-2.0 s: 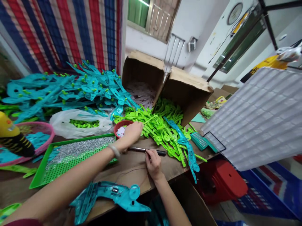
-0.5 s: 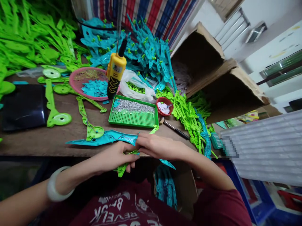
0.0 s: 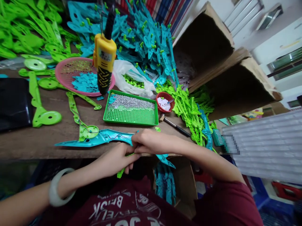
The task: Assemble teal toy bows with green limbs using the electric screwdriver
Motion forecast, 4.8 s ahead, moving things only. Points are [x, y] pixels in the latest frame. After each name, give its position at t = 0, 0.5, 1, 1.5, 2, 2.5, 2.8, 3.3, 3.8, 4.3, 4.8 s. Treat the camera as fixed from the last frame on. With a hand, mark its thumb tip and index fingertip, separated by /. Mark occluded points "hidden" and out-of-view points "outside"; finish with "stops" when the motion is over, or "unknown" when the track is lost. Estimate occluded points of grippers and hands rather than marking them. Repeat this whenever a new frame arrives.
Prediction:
green limb half with wiring: [128, 157] [134, 157] [137, 147] [133, 136] [145, 143] [148, 147] [147, 146] [154, 144] [153, 148] [155, 149] [153, 146]
left hand: [140, 154]/[133, 165] [143, 160]/[137, 166] [144, 146]/[140, 159] [138, 139]/[141, 141] [146, 149]/[141, 156] [152, 148]/[148, 163] [150, 151]/[151, 154] [153, 145]/[148, 154] [149, 151]/[146, 155] [147, 152]/[143, 156] [147, 149]/[144, 152]
right hand: [137, 150]/[137, 151] [140, 152]/[142, 153] [143, 144]/[141, 134] [150, 145]/[153, 152] [145, 154]/[142, 145] [158, 136]/[157, 139] [159, 137]/[157, 139] [164, 142]/[161, 140] [163, 150]/[164, 145] [165, 149]/[163, 148] [162, 148]/[160, 146]

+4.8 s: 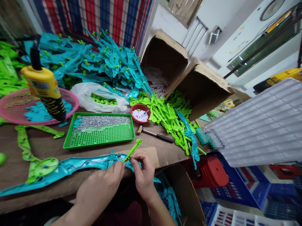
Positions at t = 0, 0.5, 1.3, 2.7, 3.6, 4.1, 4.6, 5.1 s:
green limb half with wiring: [125, 161] [125, 162] [170, 146] [146, 162] [144, 162] [143, 162] stops
left hand: [117, 166]/[117, 170] [118, 166]/[120, 169] [139, 154]/[131, 130] [131, 174]/[132, 174] [131, 167]/[129, 170] [135, 174]/[134, 177] [128, 169]/[126, 172] [130, 174]/[131, 174]
right hand: [134, 160]/[131, 158] [134, 156]/[131, 155] [171, 153]/[170, 148] [148, 164]/[143, 163] [143, 164]/[145, 165] [140, 164]/[144, 164] stops

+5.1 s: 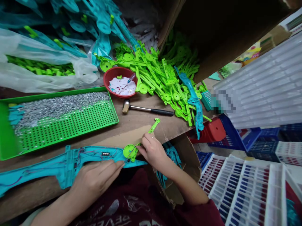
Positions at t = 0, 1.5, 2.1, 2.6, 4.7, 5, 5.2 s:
green limb half with wiring: [138, 146] [144, 142] [142, 142] [141, 141] hidden [141, 138] [141, 138]
translucent plastic blade insert: hidden hidden hidden hidden hidden [180, 109] [177, 126]
left hand: [121, 166]/[124, 164] [106, 165]/[122, 157] [111, 167]/[123, 156] [110, 170]/[127, 157] unknown
right hand: [138, 145]/[141, 147] [142, 154]/[135, 150] [145, 143]/[145, 140] [145, 141]/[143, 140] [149, 11]/[153, 6] [181, 90]/[180, 89] [175, 126]/[173, 124]

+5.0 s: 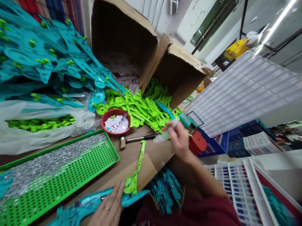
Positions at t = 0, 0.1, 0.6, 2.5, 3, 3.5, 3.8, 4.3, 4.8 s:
translucent plastic blade insert: [165, 134] [166, 146] [142, 162] [139, 172] stops
green limb cover half: hidden hidden hidden [173, 88] [154, 150] [152, 148] [137, 177] [134, 172] [133, 170]
left hand: [118, 208]/[126, 193] [114, 210]/[124, 192] [110, 214]/[120, 194] unknown
right hand: [163, 123]/[162, 121] [165, 149]/[163, 147] [142, 168]/[141, 166] [172, 91]/[173, 91] [169, 149]/[167, 148] [137, 153]/[143, 144] [137, 201]/[131, 186] [121, 208]/[123, 188] [122, 206]/[122, 186]

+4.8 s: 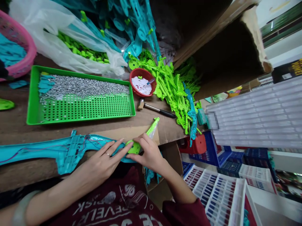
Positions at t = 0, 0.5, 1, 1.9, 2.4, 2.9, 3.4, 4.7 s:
teal toy bow body: [68, 152] [68, 152] [68, 152] [68, 152] [68, 152] [68, 152] [68, 152] [21, 175]
translucent plastic blade insert: [153, 131] [148, 144] [148, 147] [147, 144] [145, 146] [149, 144] [146, 144] [140, 156]
green limb cover half: [145, 135] [147, 140] [147, 143] [147, 139] [146, 138] [147, 139] [145, 139] [147, 149]
left hand: [114, 162]/[127, 151] [113, 169]/[130, 158] [138, 151]/[139, 145] [143, 146]/[141, 144] [144, 145]/[141, 146] [144, 148]/[143, 147] [141, 145]/[140, 144] [116, 167]/[125, 157]
right hand: [128, 156]/[133, 142] [161, 125]/[158, 125] [160, 127]/[156, 129] [157, 129]/[154, 129] [146, 138]/[147, 138] [162, 122]/[157, 125] [160, 120]/[158, 124] [178, 131]/[171, 133]

